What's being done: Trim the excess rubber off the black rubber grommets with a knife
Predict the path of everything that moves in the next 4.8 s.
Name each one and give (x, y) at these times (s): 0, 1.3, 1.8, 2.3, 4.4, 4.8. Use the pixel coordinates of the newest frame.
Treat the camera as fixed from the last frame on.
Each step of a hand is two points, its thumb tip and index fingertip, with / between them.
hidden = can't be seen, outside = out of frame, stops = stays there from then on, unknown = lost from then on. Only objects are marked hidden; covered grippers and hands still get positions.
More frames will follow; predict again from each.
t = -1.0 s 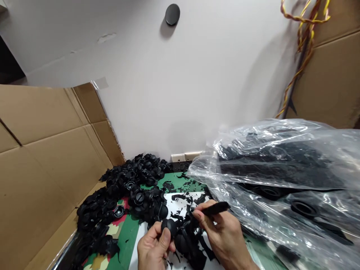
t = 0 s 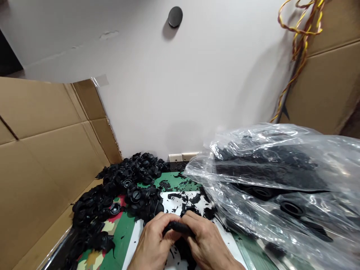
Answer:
black-handled trimming knife: (180, 227) (193, 221) (188, 222) (205, 204) hidden (201, 216)
black rubber grommet: (172, 229) (179, 227) (180, 239) (176, 239) (166, 233) (164, 234)
left hand: (181, 231)/(185, 225) (181, 225)/(180, 220) (182, 233)/(177, 235) (177, 254)/(169, 234) (161, 223)/(169, 224) (160, 225)/(165, 221)
right hand: (187, 227)/(181, 235) (184, 218)/(188, 232) (184, 223)/(191, 235) (198, 199)/(201, 212) unknown

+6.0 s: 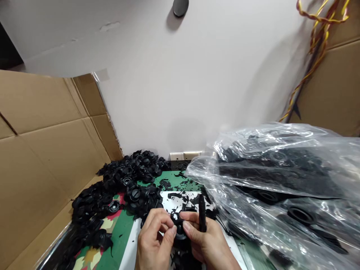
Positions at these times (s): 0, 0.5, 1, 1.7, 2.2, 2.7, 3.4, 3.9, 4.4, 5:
black-handled trimming knife: (202, 218) (207, 217) (208, 217) (209, 213) (210, 215) (208, 212) (202, 216) (201, 216) (204, 218) (205, 217)
black rubber grommet: (179, 227) (182, 228) (184, 222) (185, 223) (187, 224) (186, 222) (179, 224) (180, 227) (181, 226) (183, 229)
left hand: (174, 223)/(173, 230) (172, 226)/(179, 232) (176, 227)/(185, 238) (176, 222)/(184, 229) (178, 224)/(186, 236) (167, 206)/(165, 224) (176, 213)/(170, 220) (169, 224)/(177, 230) (177, 226)/(178, 241) (173, 224)/(178, 236)
right hand: (181, 220)/(182, 217) (183, 218)/(184, 217) (183, 220)/(187, 216) (189, 214)/(188, 213) (185, 215)/(188, 214) (187, 213)/(189, 213) (181, 220)/(181, 218) (182, 220)/(182, 217) (180, 223)/(182, 218) (183, 221)/(183, 216)

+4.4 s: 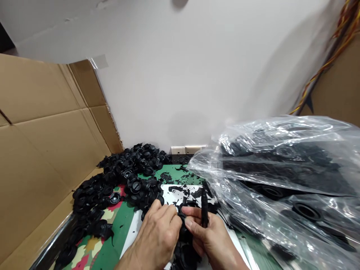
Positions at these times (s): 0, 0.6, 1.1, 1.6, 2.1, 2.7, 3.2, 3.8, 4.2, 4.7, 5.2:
left hand: (177, 219)/(178, 234) (173, 217)/(178, 228) (175, 218)/(181, 229) (172, 217)/(175, 231) (172, 215)/(169, 223) (170, 224)/(177, 228) (171, 221)/(177, 233) (173, 219)/(174, 231) (172, 223)/(176, 235) (177, 221)/(182, 234) (166, 216)/(166, 220)

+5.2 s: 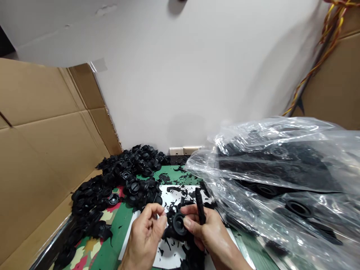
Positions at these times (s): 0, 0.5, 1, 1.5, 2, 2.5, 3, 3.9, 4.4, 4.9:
black-handled trimming knife: (200, 208) (199, 208) (198, 210) (197, 214) (194, 218) (198, 210) (195, 212) (214, 205) (203, 217) (203, 215)
black rubber grommet: (179, 224) (178, 225) (176, 225) (170, 221) (173, 220) (174, 218) (172, 222) (166, 221) stops
left hand: (164, 215)/(165, 219) (177, 230)/(178, 215) (181, 234)/(178, 216) (171, 231)/(168, 215) (177, 232)/(179, 213) (178, 226)/(173, 213) (174, 222)/(171, 216) (171, 218)/(171, 220) stops
right hand: (183, 220)/(182, 211) (179, 220)/(181, 213) (176, 218)/(178, 214) (178, 216)/(179, 217) (176, 221)/(179, 228) (180, 215)/(186, 225) (176, 217)/(182, 230) (203, 201)/(191, 200) (186, 218)/(185, 214) (186, 215)/(186, 214)

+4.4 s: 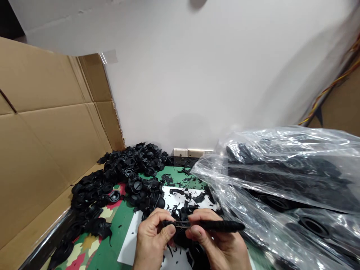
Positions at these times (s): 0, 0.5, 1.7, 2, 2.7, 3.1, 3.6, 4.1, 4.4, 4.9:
black-handled trimming knife: (213, 225) (213, 223) (226, 212) (216, 220) (216, 228) (219, 223) (214, 231) (227, 217) (224, 218) (222, 216)
black rubber grommet: (169, 226) (169, 226) (172, 229) (172, 229) (173, 231) (172, 232) (171, 233) (174, 232) (174, 230) (174, 229)
left hand: (176, 223)/(175, 225) (177, 225)/(176, 226) (177, 228)/(177, 226) (177, 226)/(176, 225) (181, 233)/(180, 230) (179, 230)/(177, 232) (178, 231)/(178, 234) (179, 232)/(178, 232) (179, 232)/(177, 230) (177, 234)/(177, 228)
right hand: (194, 225)/(191, 219) (195, 222)/(193, 219) (204, 211)/(204, 208) (194, 223)/(195, 219) (194, 227)/(194, 227) (198, 224)/(197, 222) (193, 230)/(192, 230) (207, 211)/(206, 212) (204, 218)/(203, 217) (203, 219)/(202, 218)

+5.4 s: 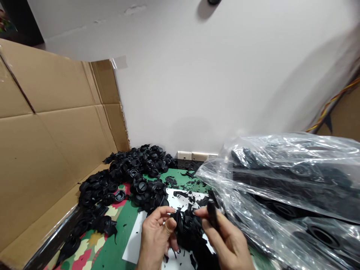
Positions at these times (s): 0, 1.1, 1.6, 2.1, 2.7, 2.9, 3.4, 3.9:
black-handled trimming knife: (213, 214) (204, 218) (229, 216) (223, 226) (227, 226) (237, 217) (220, 228) (222, 234)
black rubber grommet: (175, 222) (180, 225) (176, 227) (176, 228) (179, 232) (177, 230) (177, 230) (179, 234)
left hand: (177, 216)/(174, 213) (182, 226)/(181, 222) (178, 225)/(181, 225) (179, 226)/(183, 228) (181, 229)/(184, 232) (180, 228)/(184, 229) (182, 228)/(185, 232) (183, 232)/(185, 236)
right hand: (202, 220)/(197, 219) (186, 223)/(193, 236) (214, 213)/(203, 208) (201, 225)/(197, 222) (207, 219)/(202, 220) (212, 211)/(210, 211) (200, 226)/(196, 225) (203, 222)/(198, 226)

